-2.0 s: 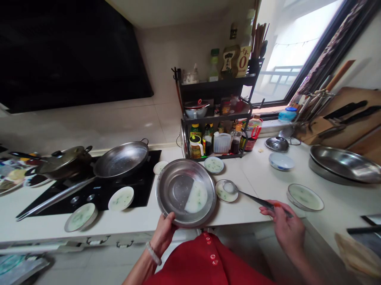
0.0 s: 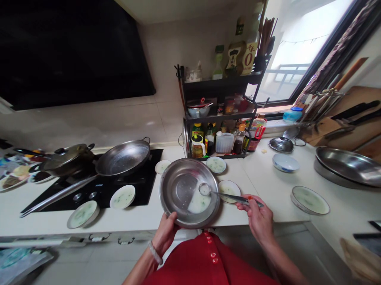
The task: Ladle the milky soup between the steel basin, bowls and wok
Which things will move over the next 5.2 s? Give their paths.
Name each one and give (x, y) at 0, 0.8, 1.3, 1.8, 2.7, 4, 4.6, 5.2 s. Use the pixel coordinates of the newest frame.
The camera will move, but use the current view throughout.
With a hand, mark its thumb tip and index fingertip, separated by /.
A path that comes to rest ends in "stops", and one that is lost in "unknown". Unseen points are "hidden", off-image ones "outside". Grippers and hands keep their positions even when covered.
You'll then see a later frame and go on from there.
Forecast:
long-handled steel ladle: (230, 197) (250, 200) (247, 200) (222, 196) (233, 198) (218, 195) (227, 196) (248, 196)
right hand: (248, 195)/(245, 197) (264, 219)/(257, 213) (270, 205)/(262, 204) (237, 200)/(232, 198) (253, 197)/(249, 198) (232, 203)/(226, 200) (244, 195)/(241, 196) (269, 198)/(265, 199)

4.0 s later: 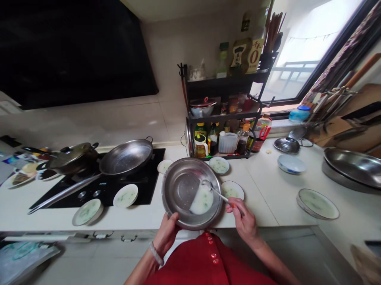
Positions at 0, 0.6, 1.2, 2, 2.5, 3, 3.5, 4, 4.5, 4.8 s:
long-handled steel ladle: (221, 196) (230, 198) (252, 198) (251, 198) (224, 199) (229, 198) (230, 198) (233, 199) (245, 198) (260, 200)
right hand: (235, 205)/(229, 202) (249, 197)/(245, 198) (275, 201)/(271, 202) (274, 205)/(267, 203) (239, 203)/(234, 201) (247, 198)/(242, 199) (249, 197)/(244, 198) (252, 198)/(248, 199) (267, 200)/(265, 202) (284, 203)/(282, 205)

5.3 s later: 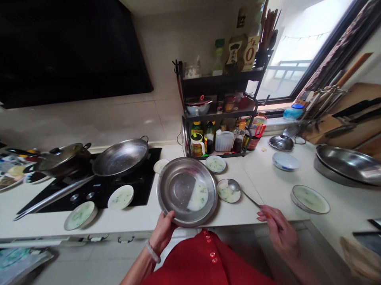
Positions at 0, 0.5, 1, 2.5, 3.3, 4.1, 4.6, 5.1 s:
long-handled steel ladle: (251, 200) (239, 197) (223, 198) (231, 199) (249, 200) (226, 194) (224, 198) (227, 200)
right hand: (269, 216)/(261, 210) (259, 203)/(253, 201) (240, 200)/(234, 199) (250, 198)/(247, 200) (266, 217)/(260, 212) (243, 206)/(236, 203) (241, 199)/(237, 199) (245, 199)/(242, 200)

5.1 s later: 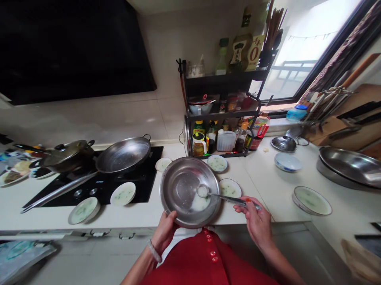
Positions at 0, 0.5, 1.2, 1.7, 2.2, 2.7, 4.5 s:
long-handled steel ladle: (228, 199) (237, 197) (251, 200) (250, 196) (223, 198) (226, 198) (253, 195)
right hand: (247, 198)/(243, 199) (256, 197)/(253, 199) (267, 216)/(260, 211) (273, 204)/(266, 202) (238, 204)/(232, 201) (244, 198)/(239, 198) (276, 204)/(268, 201)

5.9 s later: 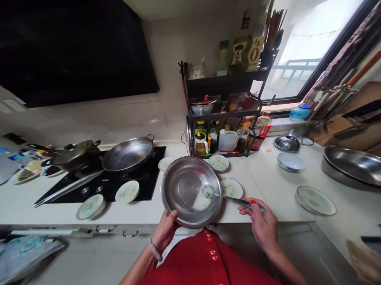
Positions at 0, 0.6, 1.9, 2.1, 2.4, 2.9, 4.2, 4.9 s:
long-handled steel ladle: (232, 199) (239, 198) (241, 195) (229, 191) (224, 198) (230, 199) (254, 197) (223, 198)
right hand: (252, 200)/(246, 200) (259, 198)/(256, 200) (263, 202)/(256, 200) (244, 203)/(237, 200) (240, 203)/(234, 200) (249, 199)/(244, 200) (274, 211)/(265, 206) (239, 205)/(233, 202)

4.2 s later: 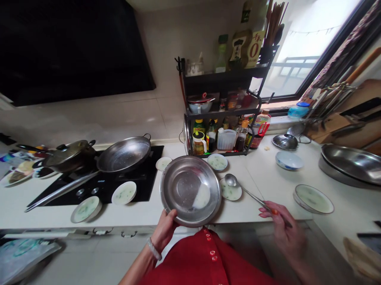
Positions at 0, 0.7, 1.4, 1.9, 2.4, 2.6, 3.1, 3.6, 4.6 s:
long-handled steel ladle: (253, 197) (222, 199) (231, 204) (259, 197) (253, 201) (253, 198) (223, 203) (229, 207) (255, 197)
left hand: (179, 212)/(177, 208) (179, 213)/(178, 208) (179, 217)/(179, 212) (178, 218)/(176, 213) (178, 218)/(176, 214) (178, 218)/(176, 214) (178, 220)/(176, 216) (178, 221)/(177, 216) (178, 218)/(177, 213)
right hand: (274, 211)/(264, 206) (239, 206)/(232, 203) (253, 204)/(249, 204) (279, 201)/(275, 201) (266, 219)/(259, 213) (273, 213)/(264, 207) (239, 214)/(233, 210) (250, 206)/(246, 206) (278, 204)/(273, 203)

